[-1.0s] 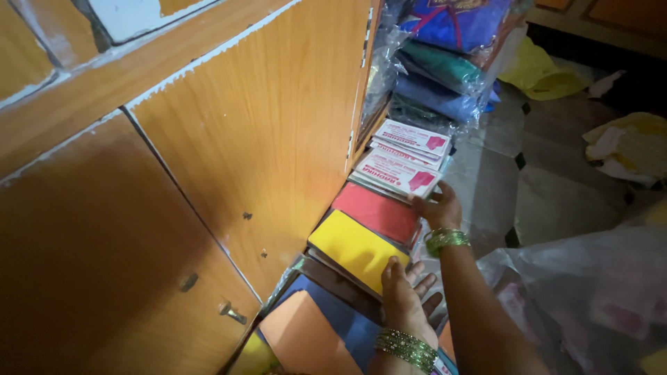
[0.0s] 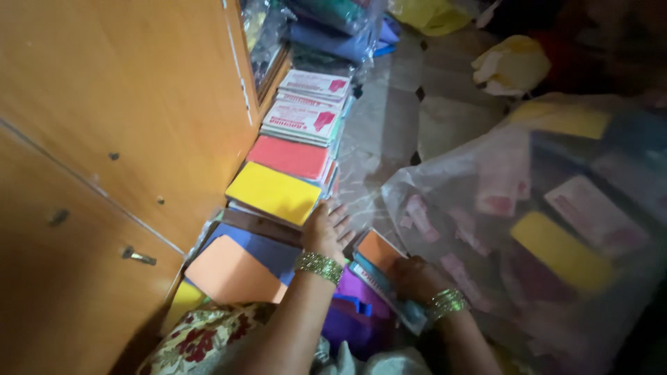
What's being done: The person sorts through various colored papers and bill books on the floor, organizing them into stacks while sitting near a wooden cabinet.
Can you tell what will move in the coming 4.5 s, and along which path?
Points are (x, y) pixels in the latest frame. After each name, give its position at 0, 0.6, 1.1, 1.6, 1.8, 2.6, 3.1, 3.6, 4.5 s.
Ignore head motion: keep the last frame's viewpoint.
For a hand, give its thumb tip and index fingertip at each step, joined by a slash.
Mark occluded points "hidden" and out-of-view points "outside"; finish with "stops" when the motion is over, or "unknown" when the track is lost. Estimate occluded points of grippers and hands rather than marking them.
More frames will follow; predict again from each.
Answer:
orange fabric packet with pink-and-white Radhika label: (384, 257) (394, 212) (331, 196) (342, 208) (358, 215) (376, 203) (389, 194) hidden hidden
teal fabric packet with pink-and-white Rajesh label: (390, 296) (390, 296) (384, 264) (425, 230) (411, 222) (386, 222) (392, 210) (362, 207) (335, 192)
left hand: (325, 200)/(336, 199) (382, 218)/(386, 214) (333, 195)/(330, 184) (344, 203)/(340, 194) (361, 217)/(362, 210) (356, 194)/(367, 194) (388, 222)/(382, 207) (337, 186)/(337, 176) (311, 179)/(323, 179)
right hand: (401, 292)/(402, 285) (419, 228)/(411, 232) (385, 286)/(382, 255) (447, 227)/(438, 223) (436, 219)/(425, 211) (412, 209)/(404, 205) (399, 228)/(396, 214) (402, 219)/(391, 212) (412, 195)/(381, 187)

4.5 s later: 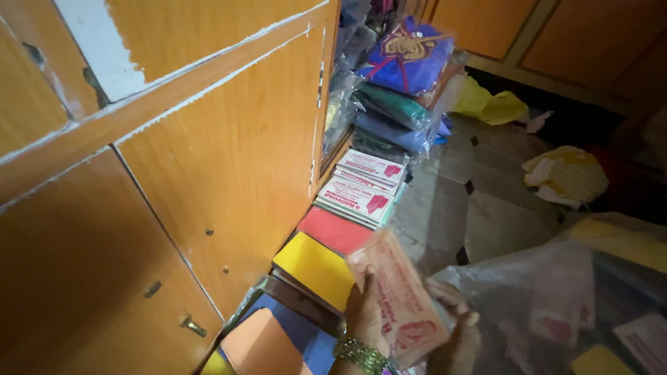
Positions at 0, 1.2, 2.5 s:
teal fabric packet with pink-and-white Rajesh label: (398, 297) (402, 197) (384, 179)
left hand: (366, 268)/(375, 268) (361, 279)/(360, 277) (384, 287)/(384, 284)
right hand: (475, 312)/(436, 290) (421, 227)/(423, 224) outside

